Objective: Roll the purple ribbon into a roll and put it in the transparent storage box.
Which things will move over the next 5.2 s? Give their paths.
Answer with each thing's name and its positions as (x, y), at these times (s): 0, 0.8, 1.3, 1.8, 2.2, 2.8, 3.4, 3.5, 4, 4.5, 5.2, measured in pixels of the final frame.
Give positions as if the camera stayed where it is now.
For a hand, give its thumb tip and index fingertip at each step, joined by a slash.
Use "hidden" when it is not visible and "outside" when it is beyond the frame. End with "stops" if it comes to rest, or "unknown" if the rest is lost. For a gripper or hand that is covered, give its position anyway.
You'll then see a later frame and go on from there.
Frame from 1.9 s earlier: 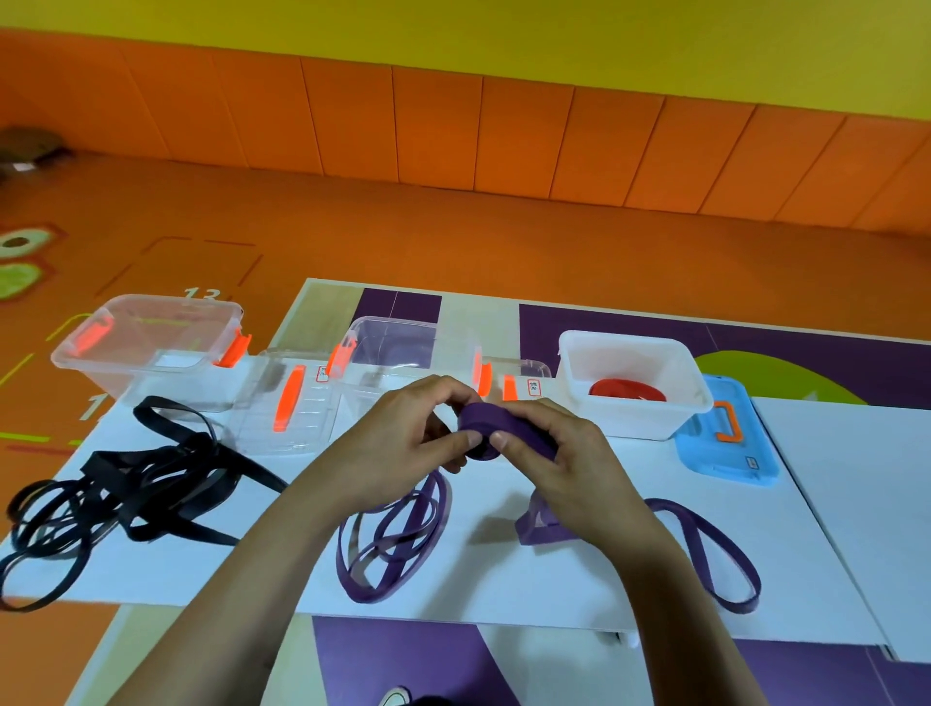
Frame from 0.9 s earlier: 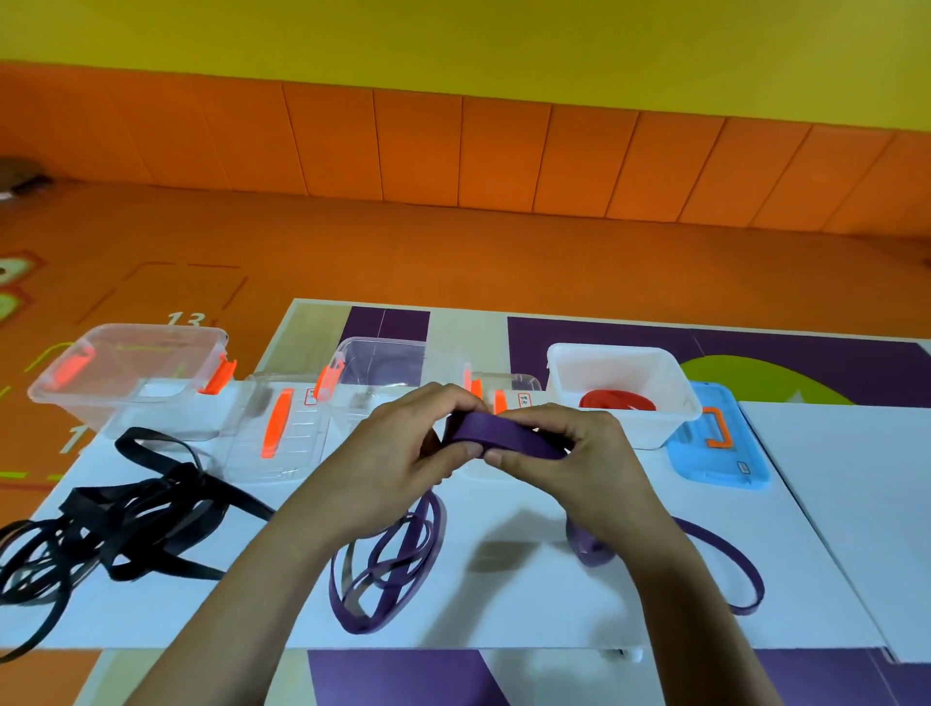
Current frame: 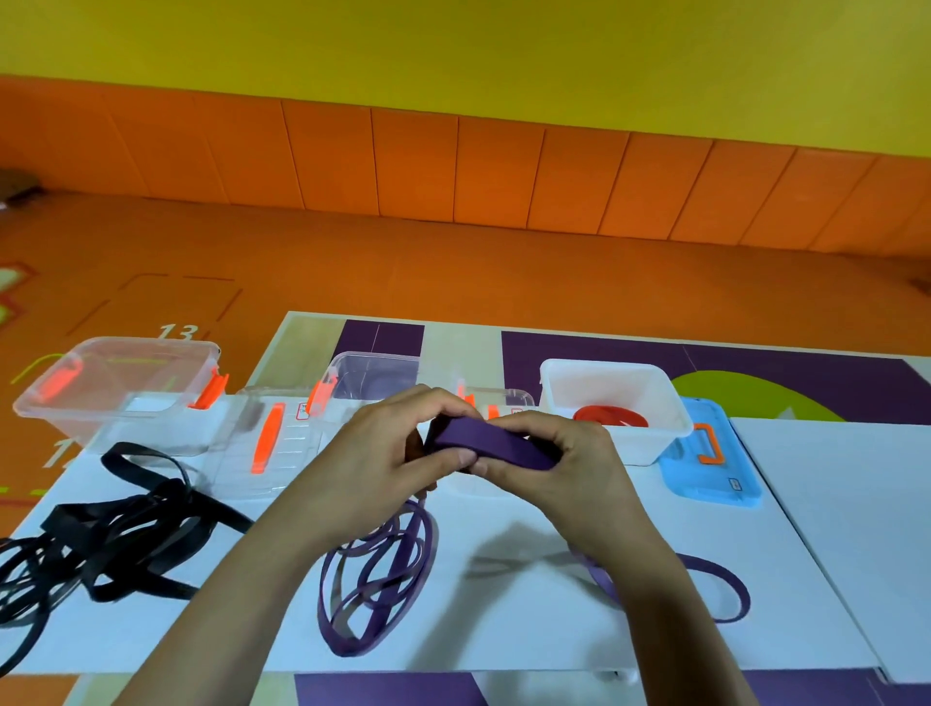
purple ribbon: (489, 443) (483, 432) (474, 443) (474, 448) (476, 451) (485, 429) (475, 441) (478, 432) (469, 412) (480, 416) (457, 452)
left hand: (467, 450)/(480, 425) (458, 442)/(456, 423) (456, 435)/(456, 415) (443, 445)/(441, 431) (456, 450)/(462, 428) (451, 437)/(464, 428) (449, 427)/(454, 422) (446, 419)/(451, 415) (428, 404)/(437, 395) (441, 404)/(448, 396) (456, 437)/(465, 417)
right hand: (475, 463)/(479, 432) (507, 428)/(497, 414) (494, 459)/(490, 431) (496, 456)/(495, 423) (489, 466)/(492, 432) (511, 444)/(509, 408) (517, 448)/(500, 442) (521, 438)/(504, 433) (513, 409)/(493, 392) (524, 434)/(522, 404) (481, 457)/(480, 426)

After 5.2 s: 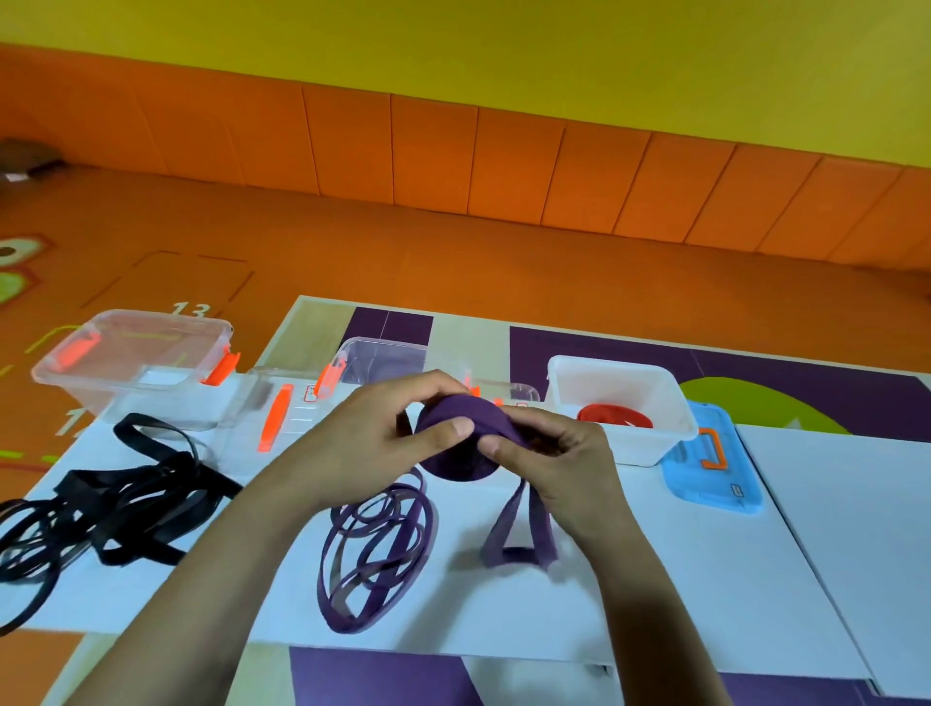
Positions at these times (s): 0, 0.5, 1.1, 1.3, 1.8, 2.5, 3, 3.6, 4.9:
purple ribbon: (465, 438) (505, 417) (465, 435) (481, 418) (460, 466) (434, 439) (384, 394) (407, 409) (447, 456)
left hand: (466, 422)/(475, 403) (465, 407)/(476, 405) (456, 413)/(456, 407) (451, 404)/(457, 396) (461, 415)/(458, 425) (426, 387)/(424, 401) (361, 349)/(361, 366) (393, 370)/(390, 380) (443, 417)/(438, 420)
right hand: (488, 444)/(488, 413) (534, 427)/(519, 425) (495, 453)/(492, 455) (515, 429)/(505, 431) (485, 452)/(475, 440) (488, 455)/(479, 439) (515, 531)/(519, 518) (612, 512)/(597, 483) (469, 441)/(467, 433)

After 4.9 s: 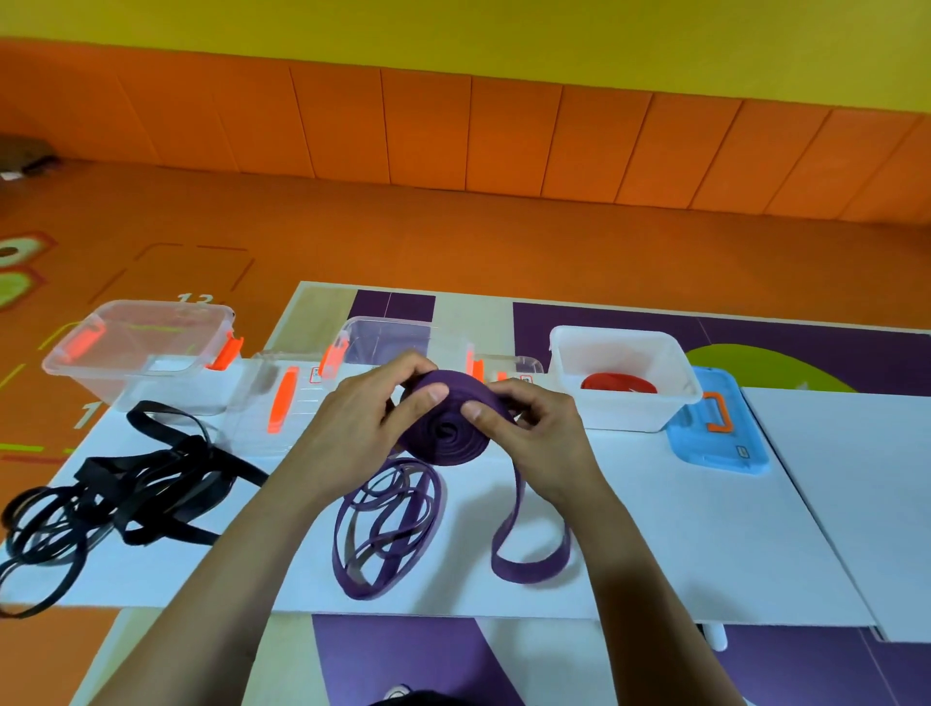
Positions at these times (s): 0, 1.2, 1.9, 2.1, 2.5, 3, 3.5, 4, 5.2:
purple ribbon: (447, 421) (480, 399) (481, 430) (482, 414) (495, 415) (511, 442) (438, 445) (399, 386) (413, 411)
left hand: (440, 382)/(437, 387) (451, 395)/(450, 389) (473, 404)/(461, 405) (461, 387)/(457, 395) (469, 402)/(465, 420) (485, 423)/(481, 444) (410, 438)/(420, 457) (365, 369)/(357, 360) (388, 398)/(387, 400)
right hand: (468, 406)/(466, 398) (519, 403)/(511, 409) (505, 414)/(501, 405) (516, 402)/(504, 388) (529, 388)/(514, 382) (542, 400)/(548, 397) (477, 425)/(476, 406) (409, 363)/(418, 350) (406, 386)/(429, 398)

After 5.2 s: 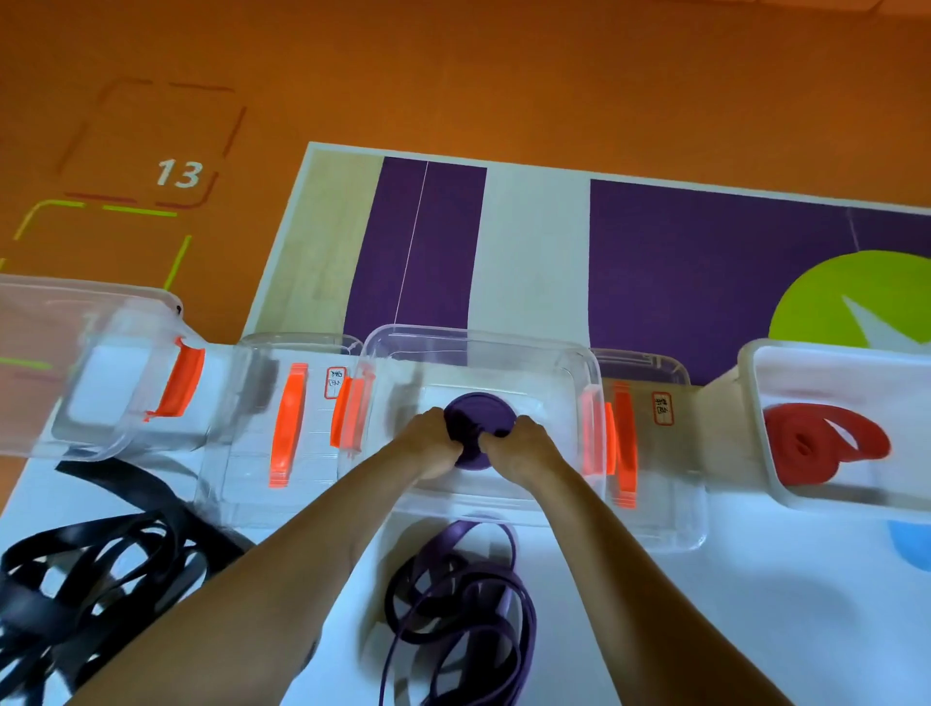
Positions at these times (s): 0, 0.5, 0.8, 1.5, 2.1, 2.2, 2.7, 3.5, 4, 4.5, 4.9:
purple ribbon: (461, 614) (461, 614) (461, 614) (465, 600) (518, 675) (541, 684) outside outside outside outside (516, 644)
left hand: (447, 451)/(445, 449) (432, 489)/(435, 455) (407, 594)/(412, 552) outside/(394, 701) outside outside outside outside unknown
right hand: (478, 435)/(509, 434) (487, 462)/(488, 415) (479, 548)/(484, 484) outside/(496, 686) outside outside outside unknown

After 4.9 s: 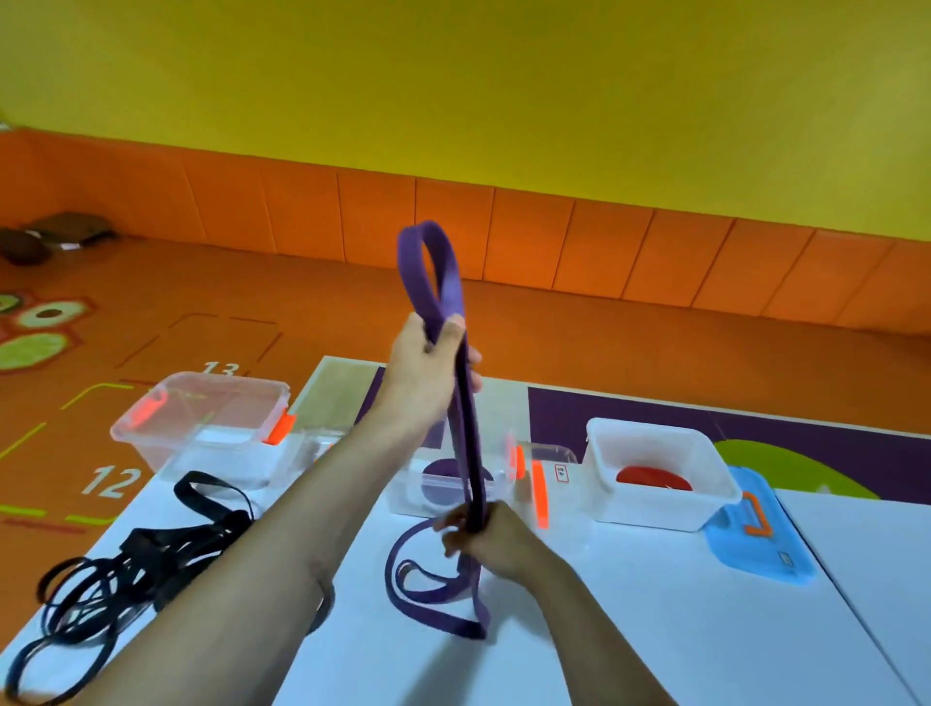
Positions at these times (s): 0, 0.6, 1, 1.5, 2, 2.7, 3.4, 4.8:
purple ribbon: (465, 444) (545, 520) (566, 496) (500, 573) (463, 530) (466, 477) (444, 485) (456, 476)
left hand: (451, 318)/(454, 332) (397, 422)/(403, 462) (431, 439)/(429, 473) (458, 464)/(469, 489) (466, 513)/(474, 532) (450, 444)/(443, 432) (431, 446)/(441, 439) (448, 477)/(449, 470)
right hand: (451, 548)/(440, 540) (698, 539)/(694, 495) (723, 464)/(721, 421) (618, 596)/(636, 540) (450, 489)/(448, 473) (446, 487)/(456, 490) (436, 490)/(423, 509) (446, 479)/(437, 443)

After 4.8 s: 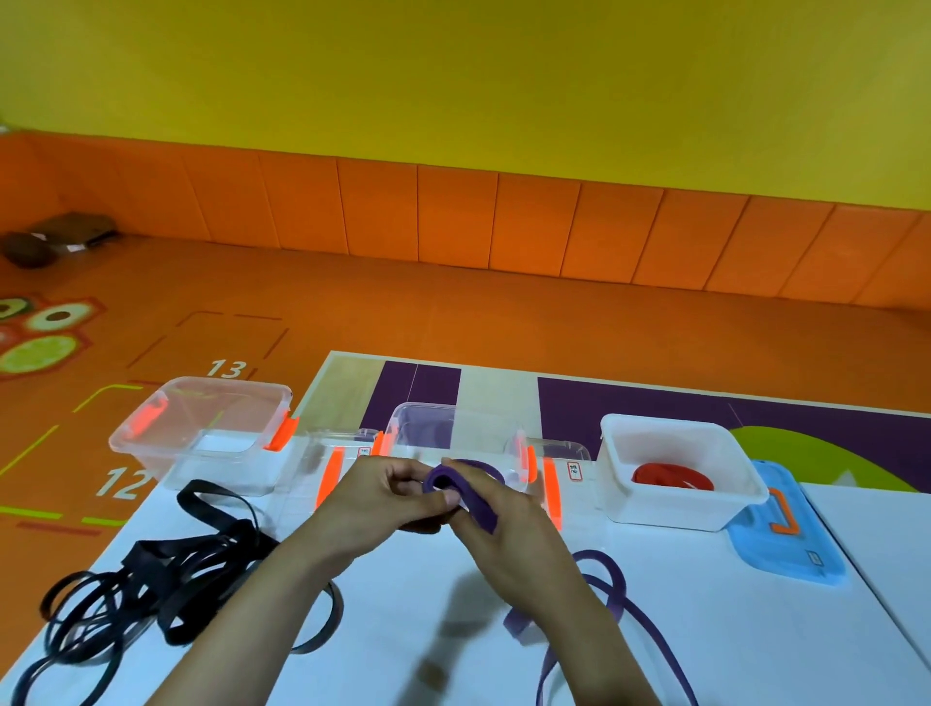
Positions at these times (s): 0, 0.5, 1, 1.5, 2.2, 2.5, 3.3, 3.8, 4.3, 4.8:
purple ribbon: (463, 495) (455, 481) (451, 488) (460, 484) (461, 498) (464, 474) (479, 477) (476, 490) (483, 460) (484, 461)
left hand: (454, 497)/(455, 487) (468, 491)/(462, 475) (468, 510)/(469, 507) (474, 486)/(480, 484) (471, 508)/(479, 488) (455, 465)/(458, 452) (463, 486)/(459, 459) (473, 508)/(469, 474) (471, 467)/(468, 448) (469, 474)/(483, 461)
right hand: (451, 499)/(441, 460) (439, 506)/(445, 462) (442, 521)/(433, 455) (435, 520)/(458, 447) (453, 523)/(440, 443) (438, 511)/(462, 460) (469, 497)/(476, 456) (472, 504)/(463, 482) (489, 484)/(486, 461) (500, 473)/(488, 472)

